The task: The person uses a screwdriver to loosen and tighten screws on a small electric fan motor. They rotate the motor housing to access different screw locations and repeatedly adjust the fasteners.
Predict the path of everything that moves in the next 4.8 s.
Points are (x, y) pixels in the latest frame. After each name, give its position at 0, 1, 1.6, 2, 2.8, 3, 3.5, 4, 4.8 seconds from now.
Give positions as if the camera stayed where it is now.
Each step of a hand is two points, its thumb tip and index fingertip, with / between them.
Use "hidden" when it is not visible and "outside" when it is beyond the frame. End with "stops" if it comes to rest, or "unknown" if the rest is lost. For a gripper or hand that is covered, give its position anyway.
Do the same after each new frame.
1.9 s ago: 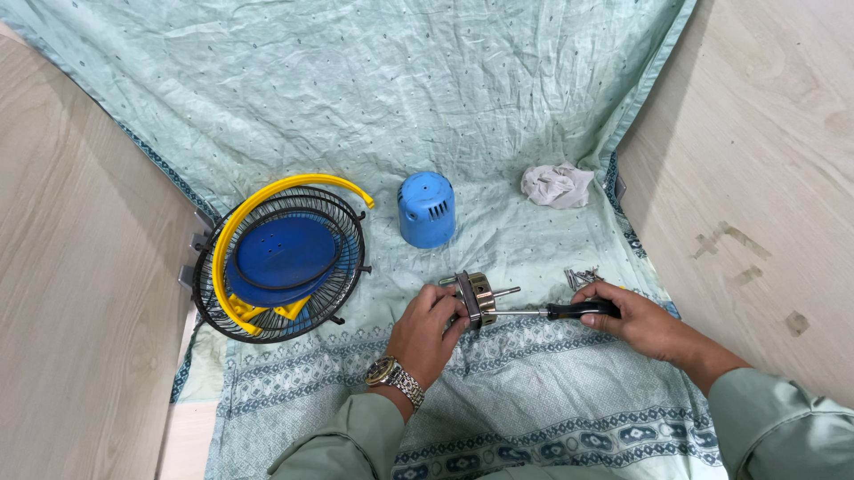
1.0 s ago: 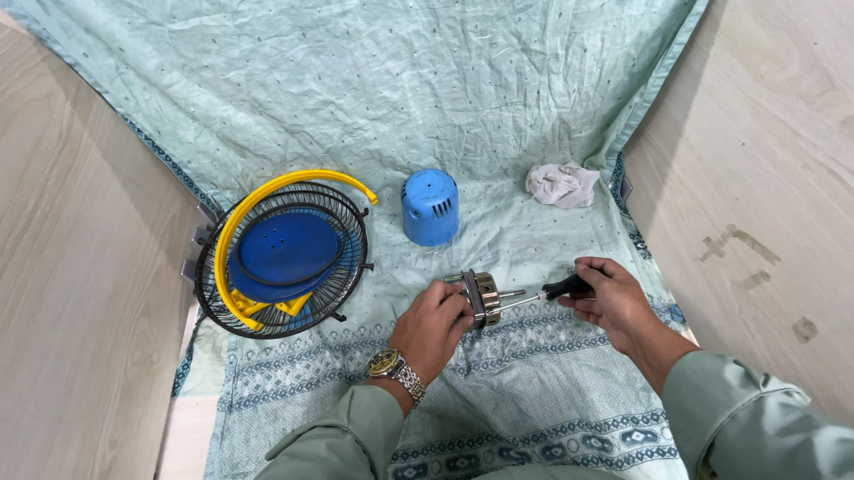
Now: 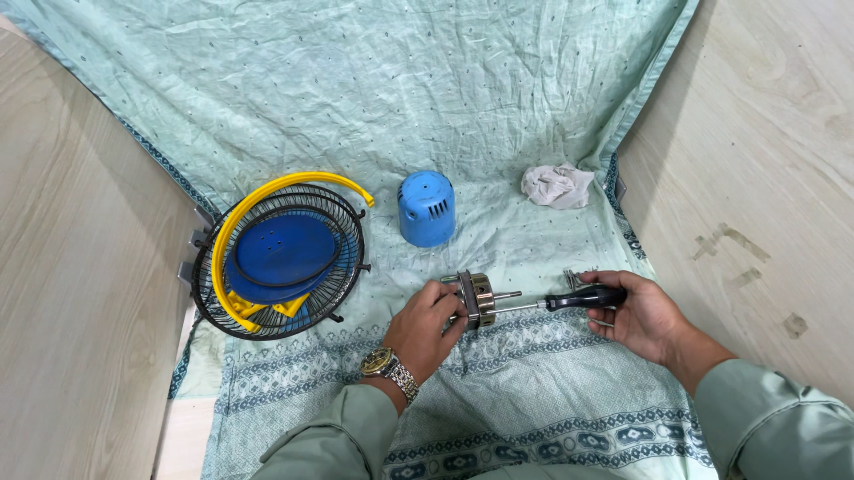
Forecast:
right hand: (607, 275)/(582, 282) (597, 273)/(577, 263) (598, 279)/(580, 272) (602, 274)/(575, 276) (598, 286)/(581, 261) (594, 286)/(575, 278) (604, 281)/(582, 263) (602, 286)/(579, 277) (598, 288)/(579, 271)

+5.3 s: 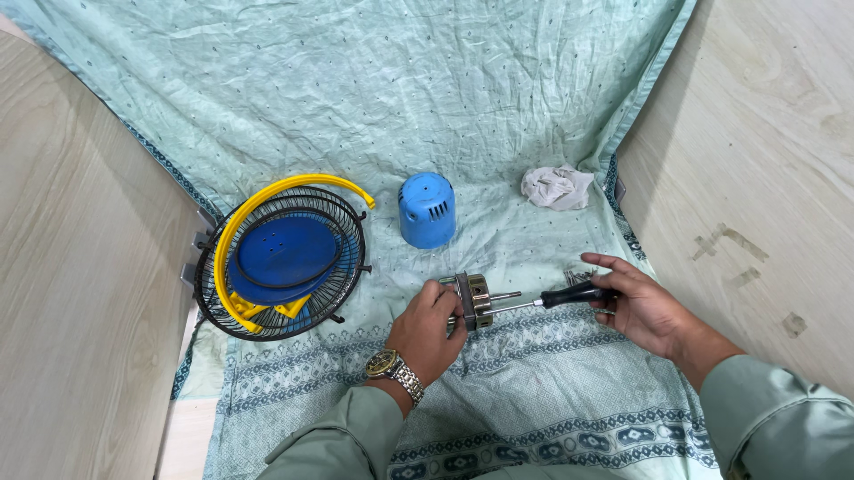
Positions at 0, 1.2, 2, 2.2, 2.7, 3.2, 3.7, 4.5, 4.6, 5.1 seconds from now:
metal fan motor: (472, 301) (477, 302) (479, 298) (478, 300) (477, 301) (475, 301) (480, 300) (422, 261) (420, 264) (415, 265)
black-handled screwdriver: (547, 300) (552, 309) (553, 307) (553, 302) (554, 304) (552, 305) (554, 302) (491, 258) (489, 260) (483, 266)
left hand: (461, 325)/(455, 313) (464, 324)/(460, 310) (466, 323)/(463, 309) (466, 325)/(463, 310) (465, 324)/(461, 313) (464, 324)/(460, 314) (490, 349)/(473, 266) (423, 294)/(414, 232) (424, 292)/(420, 230) (399, 282)/(394, 266)
right hand: (603, 281)/(582, 264) (598, 288)/(583, 275) (600, 278)/(582, 287) (600, 283)/(588, 265) (605, 286)/(587, 270) (604, 282)/(582, 277) (603, 283)/(581, 272) (534, 237)/(520, 233) (530, 241)/(516, 235) (528, 245)/(508, 250)

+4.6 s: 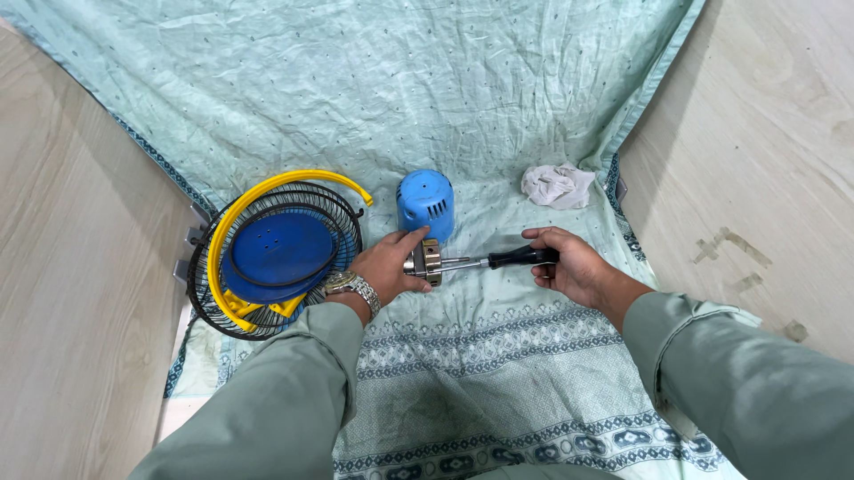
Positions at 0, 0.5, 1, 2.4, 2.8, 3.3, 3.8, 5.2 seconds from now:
left hand: (429, 292)/(426, 228) (404, 280)/(399, 265) (405, 278)/(401, 268) (414, 278)/(405, 266) stops
right hand: (537, 241)/(523, 236) (534, 246)/(514, 250) (533, 244)/(514, 251) (541, 246)/(528, 238) (543, 249)/(531, 228) (539, 248)/(527, 239) stops

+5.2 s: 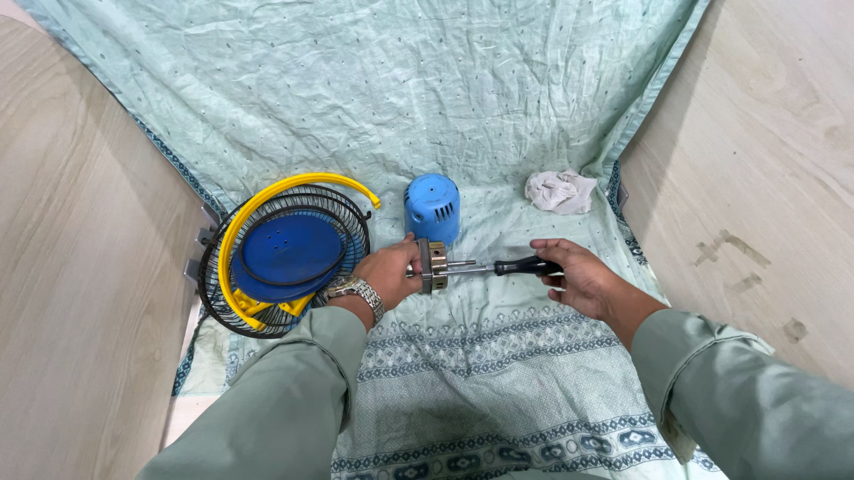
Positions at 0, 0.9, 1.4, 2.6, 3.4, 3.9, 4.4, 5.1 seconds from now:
right hand: (541, 255)/(530, 250) (549, 244)/(533, 240) (543, 249)/(533, 230) (548, 245)/(538, 231) (542, 248)/(538, 230) (549, 253)/(539, 244) (547, 247)/(531, 249) (549, 251)/(530, 258)

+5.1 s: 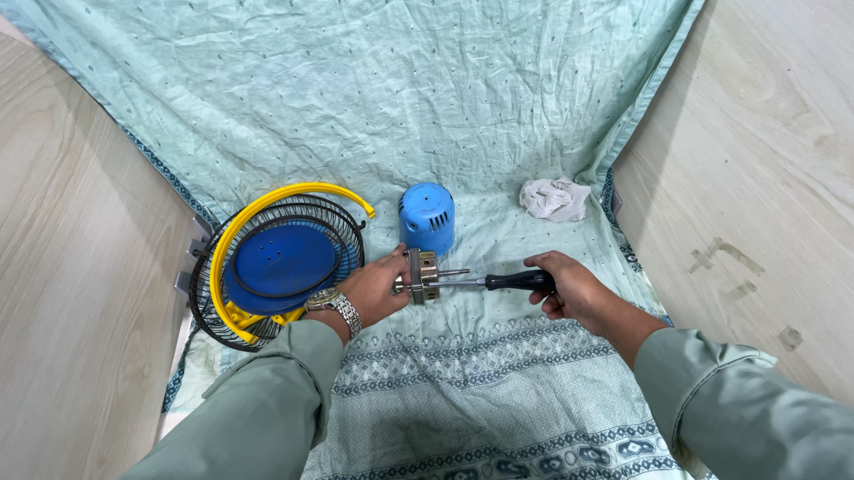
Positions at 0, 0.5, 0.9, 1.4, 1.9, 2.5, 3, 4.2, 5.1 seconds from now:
right hand: (543, 259)/(525, 267) (542, 259)/(527, 255) (539, 262)/(529, 250) (539, 252)/(528, 243) (541, 263)/(530, 245) (544, 275)/(531, 254) (546, 276)/(530, 266) (547, 286)/(533, 273) (543, 285)/(536, 300)

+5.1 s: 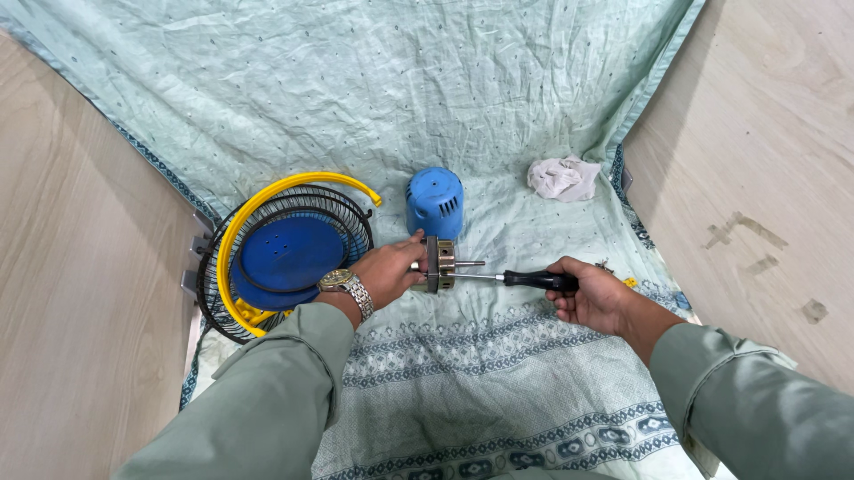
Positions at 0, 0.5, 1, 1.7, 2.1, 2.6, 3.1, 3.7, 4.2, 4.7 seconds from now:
right hand: (554, 265)/(546, 280) (550, 282)/(543, 296) (550, 280)/(541, 293) (549, 278)/(539, 287) (561, 251)/(543, 249) (562, 265)/(536, 270) (555, 262)/(535, 273) (559, 253)/(538, 267) (557, 249)/(539, 263) (556, 249)/(540, 248)

